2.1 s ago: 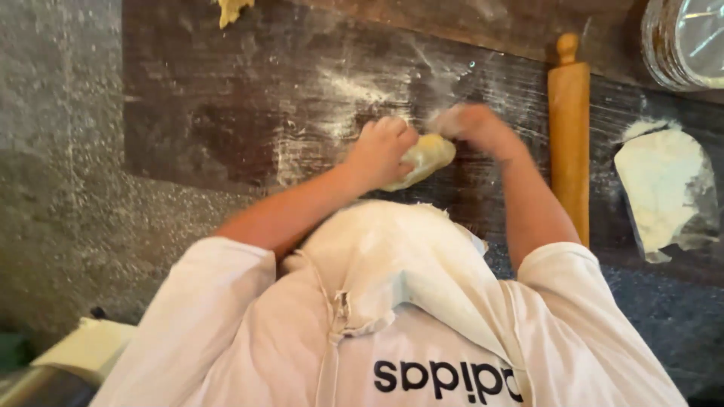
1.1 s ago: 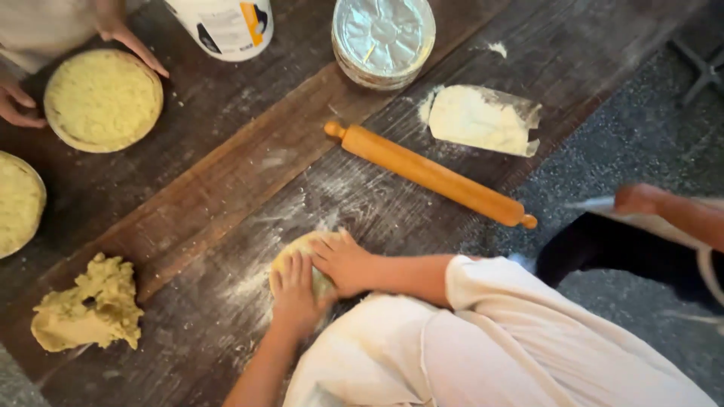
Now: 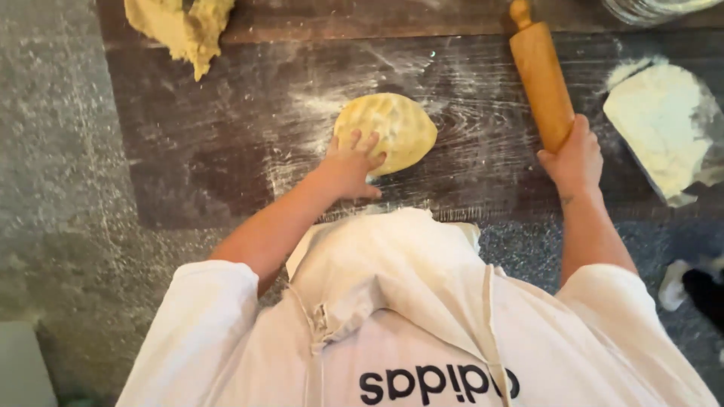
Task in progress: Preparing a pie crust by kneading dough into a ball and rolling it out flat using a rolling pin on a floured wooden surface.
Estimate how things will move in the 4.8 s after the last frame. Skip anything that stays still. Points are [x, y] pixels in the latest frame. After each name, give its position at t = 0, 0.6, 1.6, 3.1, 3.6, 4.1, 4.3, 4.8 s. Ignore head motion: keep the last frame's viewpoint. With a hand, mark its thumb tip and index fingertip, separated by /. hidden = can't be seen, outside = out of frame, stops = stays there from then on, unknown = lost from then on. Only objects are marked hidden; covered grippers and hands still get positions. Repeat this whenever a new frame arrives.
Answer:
smooth round piece of pie dough: [386, 132] [382, 113] stops
wooden rolling pin: [554, 115] [391, 136] [386, 106] [378, 71] [384, 147] [379, 130] [387, 172] [390, 120]
left hand: [379, 195]/[386, 154] [261, 121]/[266, 126] [250, 91]/[254, 110] [236, 67]/[243, 83] [251, 120]/[256, 136] [251, 116]/[259, 133] [263, 164]/[264, 184] [255, 101]/[260, 122]
right hand: [538, 156]/[571, 126] [497, 106]/[507, 112] [524, 62]/[527, 78] [520, 31]/[518, 50] [523, 111]/[521, 111] [517, 92]/[517, 111] [516, 137]/[515, 157] [540, 69]/[525, 93]

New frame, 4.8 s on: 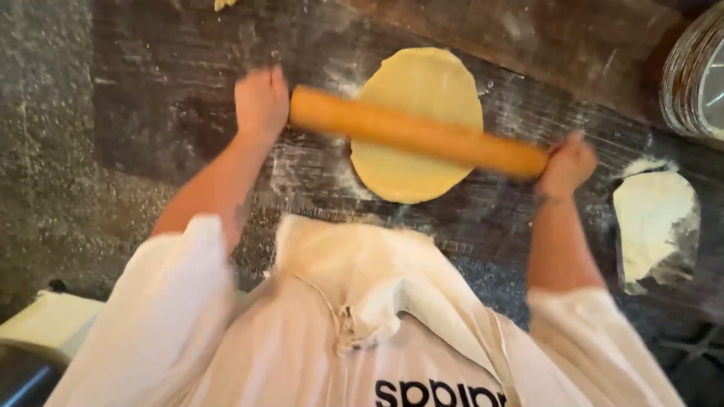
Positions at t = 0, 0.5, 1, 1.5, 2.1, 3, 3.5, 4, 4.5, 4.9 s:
smooth round piece of pie dough: [416, 124] [416, 124] [416, 124] [416, 124] [416, 124] [390, 156] [430, 128] stops
wooden rolling pin: [417, 133] [396, 196] [434, 43] [401, 155] [419, 172] [542, 176] [386, 163] [417, 107] [414, 126] [424, 109]
left hand: [277, 63]/[274, 86] [265, 143]/[262, 161] [260, 9]/[263, 35] [264, 102]/[264, 119] [322, 86]/[324, 87] [339, 137]/[331, 129] [258, 98]/[259, 111] [276, 46]/[271, 70] [277, 55]/[272, 74] [280, 45]/[279, 60]
right hand: [576, 133]/[552, 149] [527, 204]/[520, 223] [605, 46]/[588, 64] [535, 166]/[529, 179] [449, 211]/[477, 181] [517, 205]/[563, 179] [465, 176]/[477, 167] [558, 133]/[553, 152] [546, 150]/[548, 155] [556, 141]/[547, 157]

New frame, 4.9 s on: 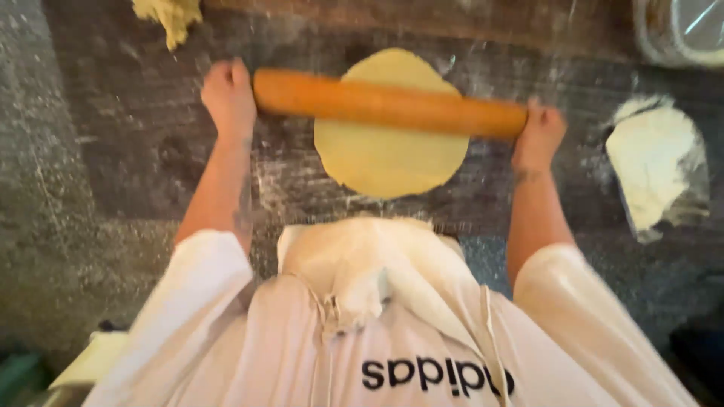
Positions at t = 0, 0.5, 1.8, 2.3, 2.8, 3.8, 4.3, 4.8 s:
wooden rolling pin: [390, 105] [401, 48] [397, 88] [395, 70] [403, 39] [386, 155] [381, 146] [433, 157]
left hand: [239, 75]/[243, 89] [229, 7]/[231, 35] [231, 79]/[238, 98] [223, 36]/[229, 61] unknown
right hand: [531, 109]/[526, 126] [552, 38]/[557, 60] [552, 68]/[542, 82] [550, 58]/[545, 78] [552, 59]/[554, 52] [525, 151]/[517, 165] [520, 142]/[515, 158] [430, 200]/[448, 156]

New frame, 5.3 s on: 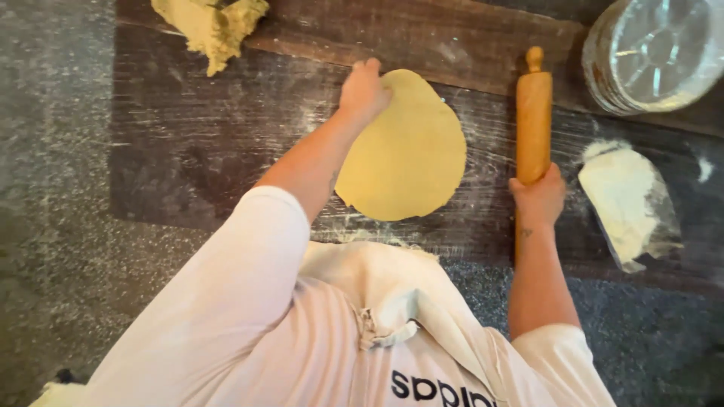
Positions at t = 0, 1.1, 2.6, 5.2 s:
smooth round piece of pie dough: [400, 148] [355, 164] [370, 154] [370, 154]
left hand: [385, 92]/[379, 81] [324, 175]/[316, 179] [230, 179]/[233, 178] unknown
right hand: [515, 181]/[544, 169] [425, 201]/[429, 192] [453, 216]/[471, 204] [454, 221]/[472, 206]

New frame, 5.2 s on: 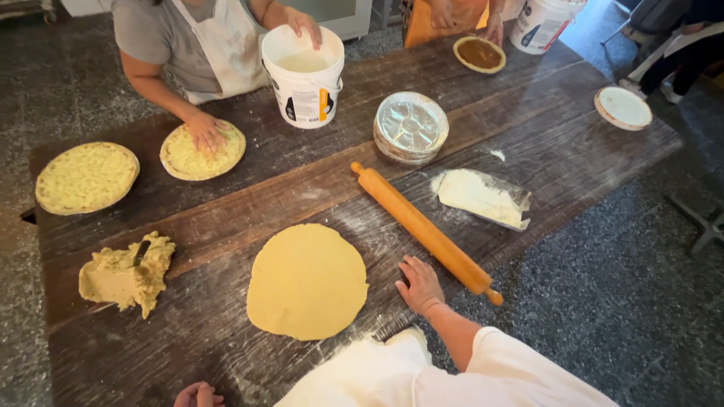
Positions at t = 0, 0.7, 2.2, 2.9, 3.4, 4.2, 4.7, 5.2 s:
wooden rolling pin: [424, 232] [424, 232] [424, 232] [424, 232] [410, 224] stops
right hand: [397, 281]/[400, 264] [396, 281]/[400, 263] [395, 282]/[398, 265] [396, 285]/[397, 266] [420, 248]/[418, 230] [406, 263]/[402, 247] [397, 293]/[399, 259] [393, 292]/[398, 258]

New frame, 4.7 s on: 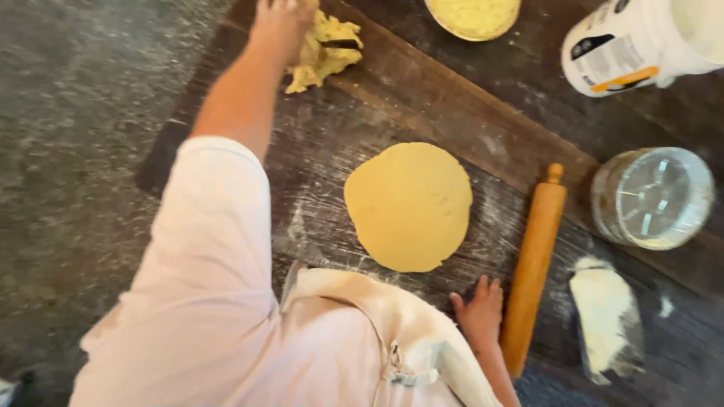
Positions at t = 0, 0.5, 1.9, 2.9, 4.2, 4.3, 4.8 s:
wooden rolling pin: [532, 277] [532, 277] [520, 265] [417, 179] [411, 136] [401, 145] [401, 272]
rough lump of dough with a dark tool stuck in it: [319, 47] [316, 53] [312, 81] stops
left hand: [298, 63]/[310, 19] [315, 78]/[287, 38] [400, 204]/[408, 175] [314, 114]/[310, 129] [294, 110]/[290, 125] [287, 120]/[286, 133] [286, 238]/[288, 243]
right hand: [453, 295]/[487, 277] [452, 292]/[486, 276] [496, 299]/[523, 290] [522, 203]/[514, 218] [519, 149]/[516, 164] [513, 146]/[514, 162] [503, 274]/[499, 283]

